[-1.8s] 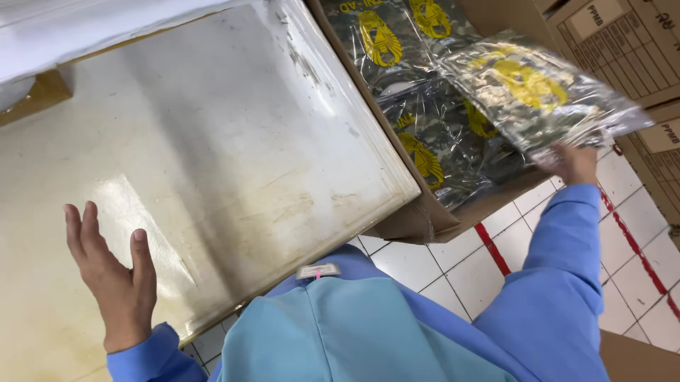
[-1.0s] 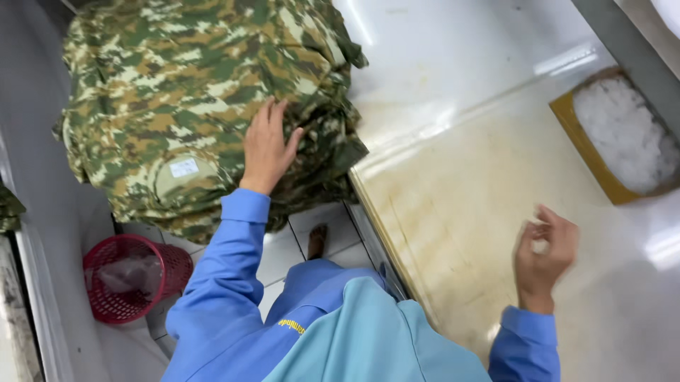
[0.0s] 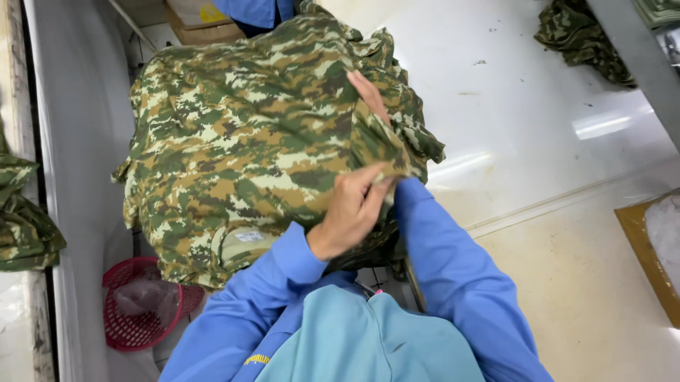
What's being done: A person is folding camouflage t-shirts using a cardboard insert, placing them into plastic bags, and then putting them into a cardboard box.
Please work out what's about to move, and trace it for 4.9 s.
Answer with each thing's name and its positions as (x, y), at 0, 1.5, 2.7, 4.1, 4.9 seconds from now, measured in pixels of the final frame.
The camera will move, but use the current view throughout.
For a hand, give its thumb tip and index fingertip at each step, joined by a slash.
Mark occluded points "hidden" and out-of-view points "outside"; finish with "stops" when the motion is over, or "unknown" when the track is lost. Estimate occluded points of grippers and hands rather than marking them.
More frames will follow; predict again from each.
camouflage t-shirt: (271, 149) outside outside outside outside
left hand: (389, 184)/(404, 190) outside outside outside outside

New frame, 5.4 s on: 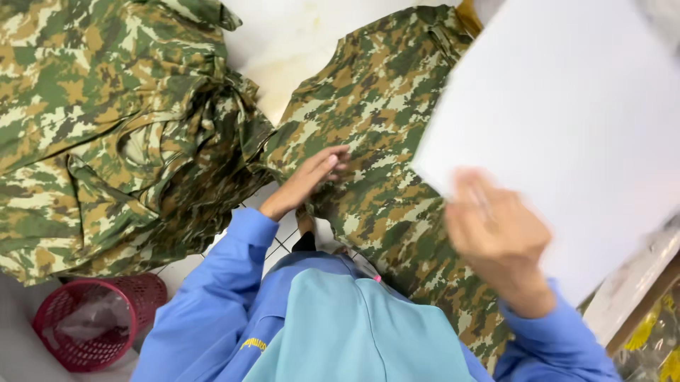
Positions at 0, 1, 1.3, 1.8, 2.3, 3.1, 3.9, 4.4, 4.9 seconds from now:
camouflage t-shirt: (388, 170) (388, 170) (388, 170) (388, 170) (388, 170) (477, 187) (489, 180) (478, 153) (490, 170)
white cardboard insert: (558, 138) (384, 122) (383, 120) (384, 121) (384, 122) (386, 121) (386, 99) stops
left hand: (335, 164)/(350, 154) (286, 103)/(281, 85) (282, 99)/(276, 80) (283, 104)/(279, 85) (281, 104)/(271, 85) (306, 218)/(300, 209) (405, 82)/(419, 91) (311, 105)/(285, 77) (378, 131)/(393, 102)
right hand: (450, 201)/(463, 189) (389, 67)/(395, 45) (391, 68)/(395, 45) (389, 68)/(394, 46) (387, 71)/(395, 48) (431, 194)/(424, 157) (447, 171)/(440, 161) (419, 166)/(418, 144) (424, 172)/(458, 140)

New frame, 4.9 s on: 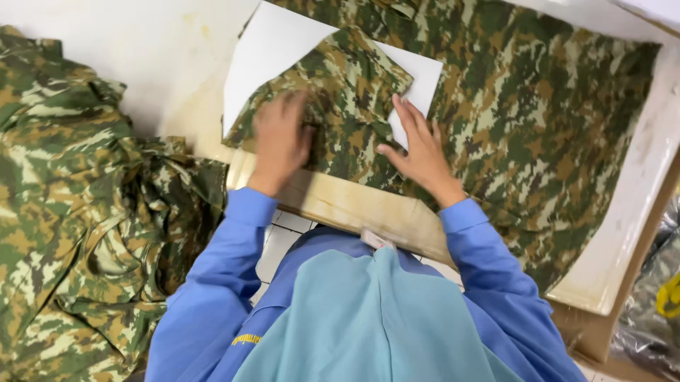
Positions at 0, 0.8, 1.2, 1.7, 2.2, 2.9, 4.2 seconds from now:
camouflage t-shirt: (446, 122) (433, 111) (427, 104) (435, 106) (425, 121) (426, 137) (424, 139)
left hand: (310, 132)/(307, 96) (388, 120)/(389, 115) (390, 119)/(394, 113) (413, 128)/(441, 103) outside (353, 187)/(350, 172) (428, 98)/(444, 72)
right hand: (378, 153)/(397, 102) (644, 177)/(639, 179) (611, 190)/(629, 171) (639, 111)/(663, 82) (603, 61)/(608, 31) (623, 156)/(626, 144) (534, 126)/(540, 106)

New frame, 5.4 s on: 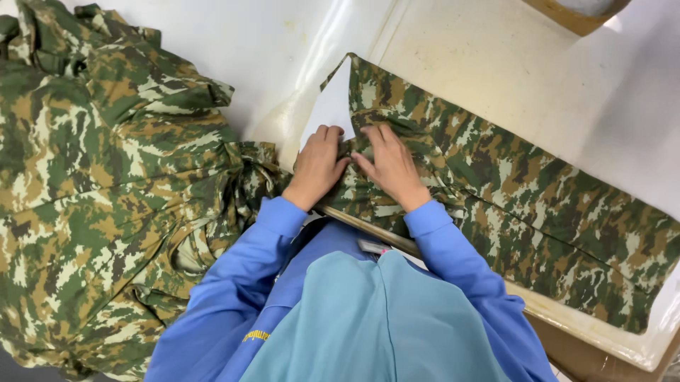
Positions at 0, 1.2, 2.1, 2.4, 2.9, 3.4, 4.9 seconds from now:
camouflage t-shirt: (478, 196) (489, 165) (457, 168) (451, 190) (443, 203) (504, 209) (617, 252)
small clear plastic clip: hidden hidden (395, 85) (348, 130) (336, 133) hidden (343, 129)
left hand: (348, 166)/(343, 140) (350, 131)/(347, 136) (342, 130)/(344, 131) (338, 146)/(335, 147) (334, 152)/(332, 151) (353, 151)/(360, 138) outside
right hand: (358, 160)/(362, 135) (400, 154)/(379, 155) (391, 78)/(386, 62) (338, 132)/(333, 128) (333, 142)/(325, 148) (363, 137)/(349, 146) outside

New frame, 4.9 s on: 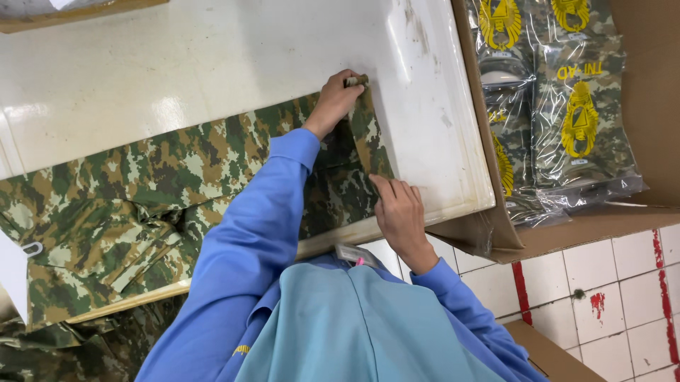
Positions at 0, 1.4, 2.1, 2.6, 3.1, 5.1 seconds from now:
camouflage t-shirt: (197, 202) (132, 204) (155, 191) (133, 169) (127, 160) (164, 189)
white cardboard insert: (11, 271) (11, 271) outside outside (125, 259) hidden
left hand: (368, 92)/(361, 82) outside outside outside outside outside
right hand: (386, 204)/(373, 182) outside outside outside (80, 243)/(76, 247) outside

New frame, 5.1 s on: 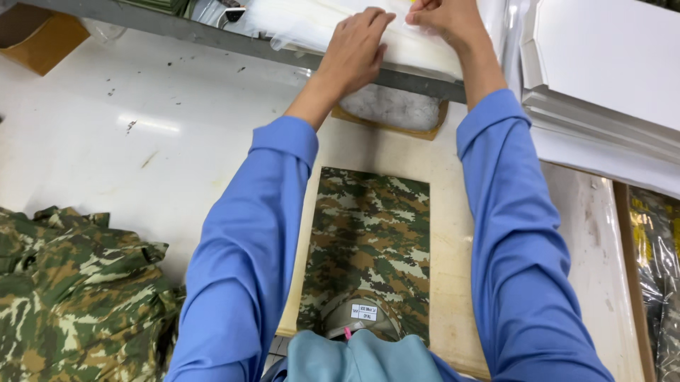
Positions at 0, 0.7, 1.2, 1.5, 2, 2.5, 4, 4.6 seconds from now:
clear plastic bag with yellow emblem: (393, 23) (409, 20) (582, 87) (489, 304) (481, 357) outside (432, 226) (405, 163)
left hand: (381, 54)/(394, 22) (411, 57)/(423, 16) (411, 66)/(407, 39) unknown
right hand: (406, 25)/(415, 19) (413, 29)/(421, 24) (625, 102)/(619, 86) (462, 315)/(455, 311) (501, 322)/(514, 327) (580, 330)/(604, 312) (564, 252)/(569, 251) (464, 194)/(459, 183)

